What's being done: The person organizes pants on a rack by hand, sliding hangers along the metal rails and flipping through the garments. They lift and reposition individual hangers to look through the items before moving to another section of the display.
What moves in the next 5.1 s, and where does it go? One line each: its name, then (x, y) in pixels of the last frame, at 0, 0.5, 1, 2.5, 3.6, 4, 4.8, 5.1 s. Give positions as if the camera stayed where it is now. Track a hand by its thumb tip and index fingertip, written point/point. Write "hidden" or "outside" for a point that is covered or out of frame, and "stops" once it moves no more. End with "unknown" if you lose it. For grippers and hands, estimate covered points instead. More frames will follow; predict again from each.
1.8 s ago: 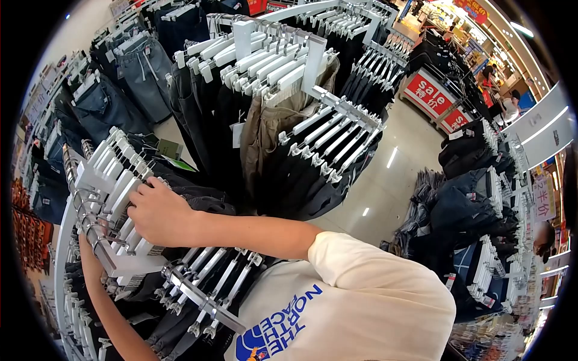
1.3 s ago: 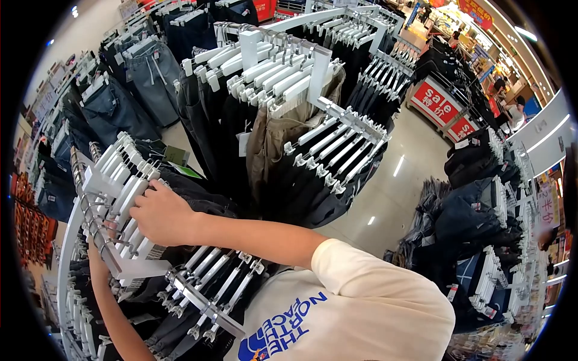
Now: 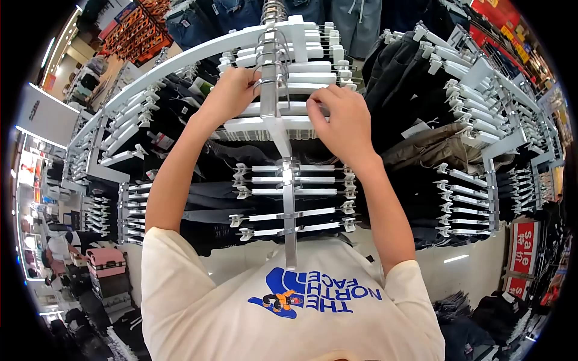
dark pants on white clip hanger: (289, 89) (282, 103) (279, 102) hidden hidden hidden hidden hidden
left hand: (263, 84)/(262, 80) (257, 108)/(250, 106) (269, 124)/(262, 116) (220, 260)/(215, 251) (118, 245)/(117, 241) (136, 204)/(132, 194) (136, 203)/(134, 191) (136, 204)/(136, 196)
right hand: (310, 105)/(315, 105) (307, 102)/(317, 99) (306, 100)/(319, 97) (357, 248)/(363, 239) (221, 249)/(220, 240) (142, 209)/(141, 199) (147, 202)/(149, 192) (148, 204)/(149, 196)

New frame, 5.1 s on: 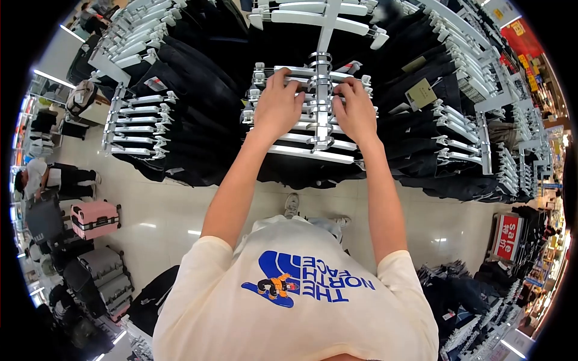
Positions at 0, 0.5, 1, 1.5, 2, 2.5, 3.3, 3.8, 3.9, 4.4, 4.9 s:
gray pants on white clip hanger: (316, 86) (318, 87) (317, 90) (316, 94) (317, 102) (319, 99) hidden hidden hidden hidden hidden
black pants on white clip hanger: (312, 141) (312, 141) (312, 141) (312, 141) (312, 141) (312, 141) (318, 125) (310, 129) (310, 130) (309, 135) (308, 137)
left hand: (301, 96)/(297, 87) (301, 95)/(300, 85) (295, 102)/(295, 98) (295, 99)/(302, 91) (297, 109)/(301, 96) (306, 119)/(306, 111) (306, 115)/(300, 108) (300, 111)/(293, 104) (304, 115)/(295, 110) (292, 131)/(295, 122) (302, 134)/(301, 127)
right hand: (336, 100)/(337, 91) (338, 99)/(339, 90) (336, 103)/(335, 100) (337, 103)/(333, 97) (330, 112)/(331, 101) (331, 102)/(332, 97) (341, 129)/(339, 127) (337, 139)/(335, 135) (336, 139)/(336, 132) (336, 136)/(334, 138) (340, 132)/(336, 132)

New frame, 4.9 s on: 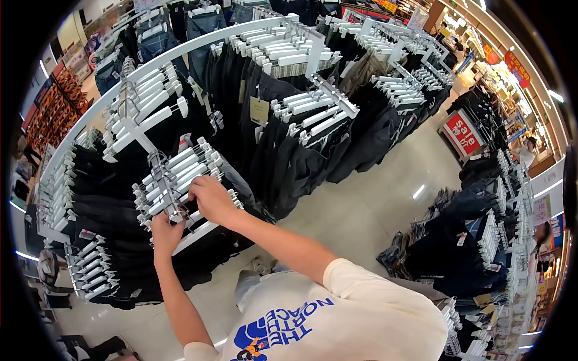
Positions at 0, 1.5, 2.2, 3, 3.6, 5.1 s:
black pants on white clip hanger: (184, 215) (182, 205) (184, 203) (187, 206) hidden hidden
black pants on white clip hanger: (195, 235) (195, 235) (186, 223) (187, 223) (181, 230) (181, 230)
left hand: (179, 216)/(177, 211) (187, 209)/(181, 206) (184, 210)/(176, 209) (188, 302)/(171, 292) (94, 306)/(86, 303) (82, 264)/(79, 254)
right hand: (198, 196)/(194, 199) (198, 202)/(189, 196) (188, 216)/(192, 212) (195, 207)/(201, 209) (194, 259)/(197, 250) (87, 258)/(85, 246)

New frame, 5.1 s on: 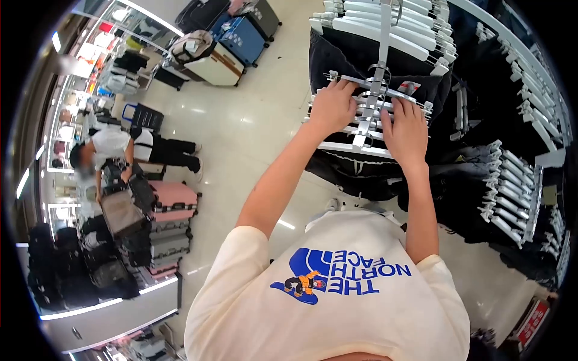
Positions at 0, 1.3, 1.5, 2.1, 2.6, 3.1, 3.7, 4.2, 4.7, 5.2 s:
black pants on white clip hanger: (372, 101) (376, 104) (375, 101) (375, 110) (378, 107) (376, 112) (373, 122) (371, 120) (372, 124) (365, 138)
left hand: (350, 99)/(358, 87) (357, 99)/(364, 95) (355, 98)/(362, 89) (367, 116)/(367, 104) (370, 104)/(365, 97) (362, 98)/(364, 88) (356, 137)/(353, 122) (365, 138)/(361, 129) (367, 126)/(361, 118) (355, 141)/(353, 127)
right hand: (386, 112)/(396, 100) (390, 117)/(397, 109) (391, 114)/(404, 105) (395, 118)/(404, 107) (390, 123)/(401, 104) (381, 128)/(393, 104) (390, 116)/(396, 99) (390, 115)/(396, 101) (374, 148)/(378, 145) (376, 139)/(382, 143)

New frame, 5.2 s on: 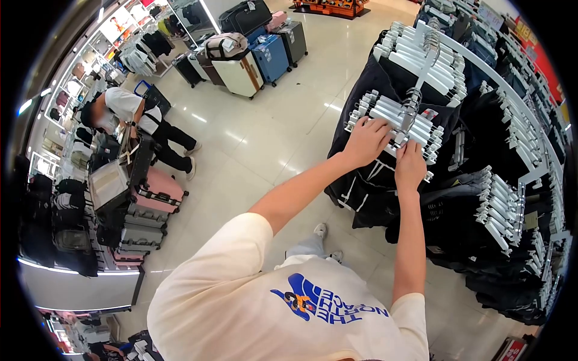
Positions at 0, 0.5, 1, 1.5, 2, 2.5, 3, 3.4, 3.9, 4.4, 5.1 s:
black drawstring pants on white hanger: (388, 152) (388, 140) (385, 138) (386, 141) (389, 145) (389, 145) (389, 145) (389, 145) hidden hidden hidden
left hand: (390, 141)/(389, 130) (336, 195)/(337, 176) (263, 269)/(258, 268) (295, 222)/(295, 216) (285, 207)/(285, 204) (336, 204)/(335, 203) (345, 226)/(349, 225) (350, 234)/(351, 230) (371, 304)/(373, 305) (346, 324)/(342, 328) outside
right hand: (403, 144)/(407, 148) (404, 137)/(409, 142) (404, 138)/(407, 142) (398, 160)/(403, 143) (378, 280)/(398, 277) (330, 329)/(335, 336) outside outside outside (261, 346)/(259, 350) (170, 330)/(166, 334)

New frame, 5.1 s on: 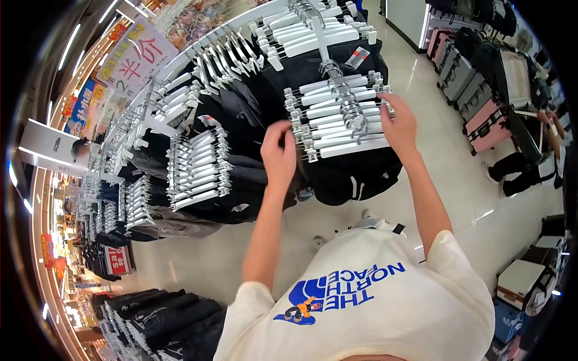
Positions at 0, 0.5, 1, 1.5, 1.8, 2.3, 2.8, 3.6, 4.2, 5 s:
left hand: (289, 131)/(290, 123) (317, 91)/(313, 92) (311, 92)/(308, 93) (311, 93)/(307, 84) (310, 94)/(309, 87) (321, 94)/(310, 102) (320, 89)/(310, 94) (317, 87)/(310, 91) (327, 98)/(320, 94) (327, 98)/(319, 95)
right hand: (385, 105)/(381, 94) (348, 92)/(347, 79) (347, 92)/(347, 83) (345, 91)/(342, 76) (344, 91)/(342, 76) (344, 92)/(342, 81) (344, 94)/(344, 86) (355, 103)/(353, 89) (353, 102)/(351, 91) (354, 100)/(350, 93)

